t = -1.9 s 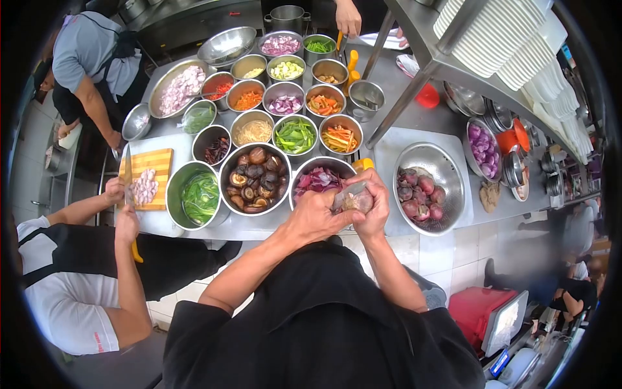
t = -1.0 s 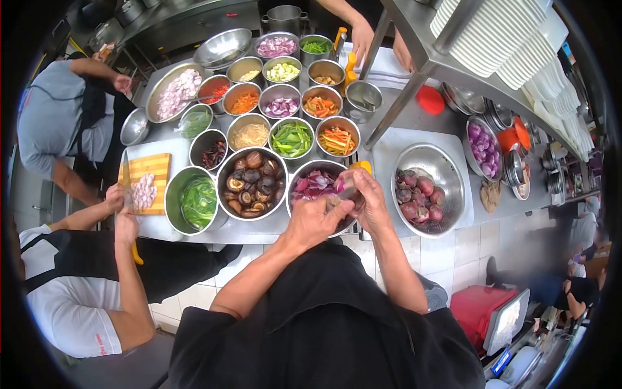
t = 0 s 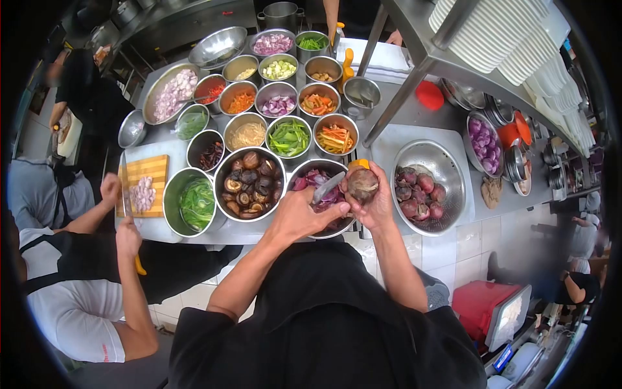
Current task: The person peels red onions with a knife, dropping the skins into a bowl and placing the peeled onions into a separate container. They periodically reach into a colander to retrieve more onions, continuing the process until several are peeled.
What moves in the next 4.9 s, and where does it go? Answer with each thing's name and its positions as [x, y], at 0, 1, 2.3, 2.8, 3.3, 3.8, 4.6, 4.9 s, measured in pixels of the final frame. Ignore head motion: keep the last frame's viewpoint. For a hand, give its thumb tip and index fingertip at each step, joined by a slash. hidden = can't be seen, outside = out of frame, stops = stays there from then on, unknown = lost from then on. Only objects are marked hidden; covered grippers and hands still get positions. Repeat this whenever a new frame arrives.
small paring knife: [322, 192] [330, 201] [338, 207] [319, 192] [334, 197] [333, 199] [335, 192] [327, 184]
small red onion: [362, 184] [351, 194] [346, 181] [361, 179] [359, 188] [352, 188] [342, 188] [345, 191]
left hand: [345, 205]/[314, 202] [356, 213]/[325, 206] [350, 211]/[341, 208] [324, 197]/[301, 200] [351, 207]/[325, 210] [350, 207]/[326, 212] [348, 197]/[330, 194] [337, 187]/[334, 197]
right hand: [373, 162]/[354, 172] [359, 171]/[346, 178] [362, 164]/[343, 168] [377, 162]/[355, 170] [376, 165]/[352, 168] [373, 167]/[345, 171] [358, 173]/[335, 174] [362, 169]/[346, 172]

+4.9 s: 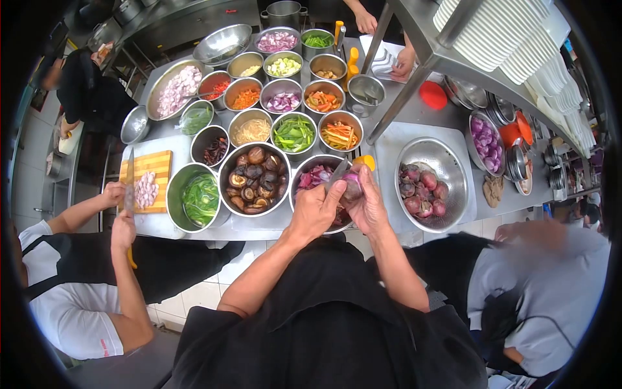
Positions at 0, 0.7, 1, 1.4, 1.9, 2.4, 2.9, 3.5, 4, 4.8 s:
small paring knife: [333, 178] [329, 189] [320, 184] [336, 186] [337, 186] [332, 183] [326, 190] [335, 191] [336, 190] [350, 200]
small red onion: [351, 186] [369, 172] [364, 175] [353, 179] [349, 181] [351, 182] [370, 173] [356, 185] [350, 185] [355, 176]
left hand: [344, 181]/[340, 191] [337, 193]/[320, 203] [325, 199]/[311, 193] [355, 197]/[342, 195] [352, 190]/[341, 189] [342, 186]/[335, 195] [333, 197]/[315, 206] [352, 204]/[341, 189] [352, 194]/[340, 199] [357, 203]/[349, 213]
right hand: [368, 164]/[352, 167] [384, 153]/[367, 158] [378, 153]/[359, 160] [365, 156]/[345, 164] [358, 160]/[341, 168] [363, 158]/[351, 164] [386, 153]/[368, 161] [366, 158]/[349, 166] [356, 162]/[342, 171] [372, 153]/[360, 161]

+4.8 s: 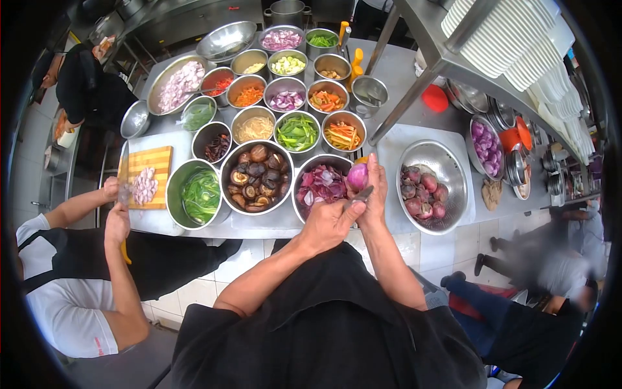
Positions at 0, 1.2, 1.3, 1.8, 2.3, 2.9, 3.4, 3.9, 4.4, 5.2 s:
small paring knife: [354, 200] [338, 187] [340, 187] [342, 183] [349, 194] [322, 182] [338, 188] [336, 175] [335, 185] [340, 190]
left hand: [361, 203]/[352, 213] [358, 201]/[343, 198] [361, 200]/[344, 204] [353, 188]/[341, 203] [357, 199]/[352, 205] [339, 197]/[323, 191] [357, 199]/[347, 199] [342, 179]/[346, 188] [342, 190]/[330, 203] [356, 201]/[344, 205]
right hand: [377, 154]/[364, 162] [364, 159]/[353, 167] [361, 158]/[350, 167] [357, 157]/[347, 167] [383, 152]/[362, 162] [376, 156]/[354, 165] [366, 157]/[344, 166] [365, 156]/[347, 168] [391, 152]/[367, 162] [365, 156]/[355, 168]

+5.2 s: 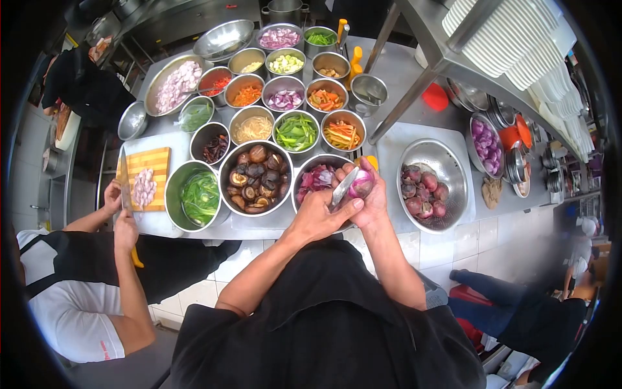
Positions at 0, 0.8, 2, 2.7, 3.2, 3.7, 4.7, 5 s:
small paring knife: [340, 191] [340, 181] [322, 182] [317, 182] [344, 201] [347, 172] [354, 178] [345, 178]
small red onion: [361, 183] [357, 181] [363, 178] [363, 174] [414, 197] [470, 184] hidden hidden
large red onion: [430, 181] [430, 181] [430, 181] [430, 181] [430, 181] [430, 181] [431, 178] [453, 168]
left hand: [357, 202]/[344, 206] [348, 184]/[343, 202] [339, 197]/[327, 191] [335, 198]/[327, 192] [339, 218]/[331, 204] [362, 185]/[348, 183] [372, 184]/[360, 189] [366, 183]/[356, 191]
right hand: [365, 156]/[356, 169] [373, 154]/[358, 167] [379, 152]/[356, 163] [376, 162]/[362, 156] [427, 186]/[420, 184] [478, 175]/[476, 172] [433, 188]/[428, 167] [463, 161]/[450, 156]

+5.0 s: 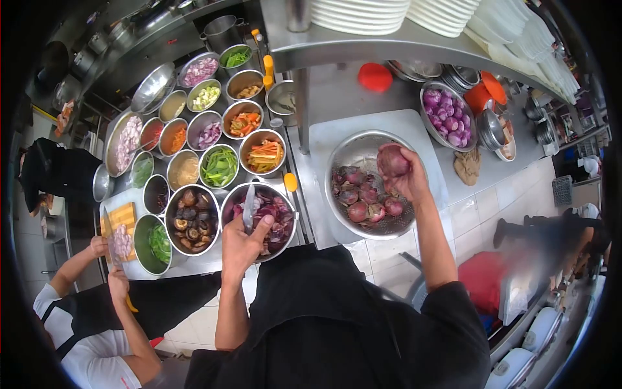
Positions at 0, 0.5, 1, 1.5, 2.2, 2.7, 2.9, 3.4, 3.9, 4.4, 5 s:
small paring knife: [248, 211] [240, 217] [232, 227] [257, 221] [262, 221] [241, 212] [248, 228] [239, 224] [245, 222] [247, 222] [249, 232]
large red onion: [393, 160] [279, 213] [254, 230] [276, 226] [279, 213] [266, 211] [269, 200] [284, 197] [276, 212] [266, 227] [272, 221]
left hand: [269, 212]/[267, 219] [261, 243]/[246, 226] [248, 257]/[230, 231] [278, 253]/[244, 223] [282, 236]/[265, 223] [250, 219]/[248, 223] [257, 227]/[256, 225] [251, 228]/[234, 234] [265, 237]/[247, 232] [267, 250]/[240, 230] [269, 246]/[249, 230]
right hand: [403, 149]/[386, 147] [292, 191]/[265, 194] [261, 206]/[238, 212] [273, 199]/[260, 212] [275, 189]/[263, 197] [263, 196]/[257, 197] [270, 180]/[266, 186] [291, 173]/[274, 182] [283, 184]/[263, 193] [266, 200]/[253, 205] [275, 194]/[259, 202]

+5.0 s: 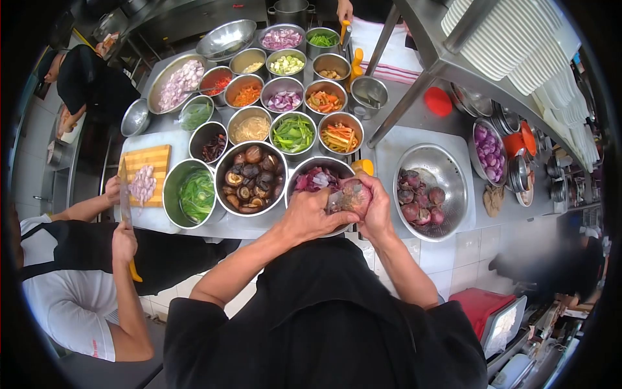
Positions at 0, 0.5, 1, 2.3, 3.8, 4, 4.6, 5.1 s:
small paring knife: [333, 201] [341, 207] [326, 189] [315, 188] [336, 184] [335, 182] [335, 206] [315, 184]
large red onion: [354, 197] [351, 199] [349, 189] [370, 181] [346, 190] [348, 188] [365, 171] [356, 177]
left hand: [357, 219]/[328, 201] [354, 218]/[324, 209] [339, 193]/[332, 189] [324, 194]/[300, 194] [342, 188]/[339, 199] [343, 189]/[341, 194] [343, 211]/[331, 215] [327, 205]/[308, 197]
right hand: [367, 172]/[348, 176] [358, 174]/[344, 181] [359, 175]/[341, 172] [382, 160]/[361, 165] [353, 165]/[339, 166] [355, 163]/[350, 164] [380, 151]/[367, 155] [366, 154]/[356, 158]

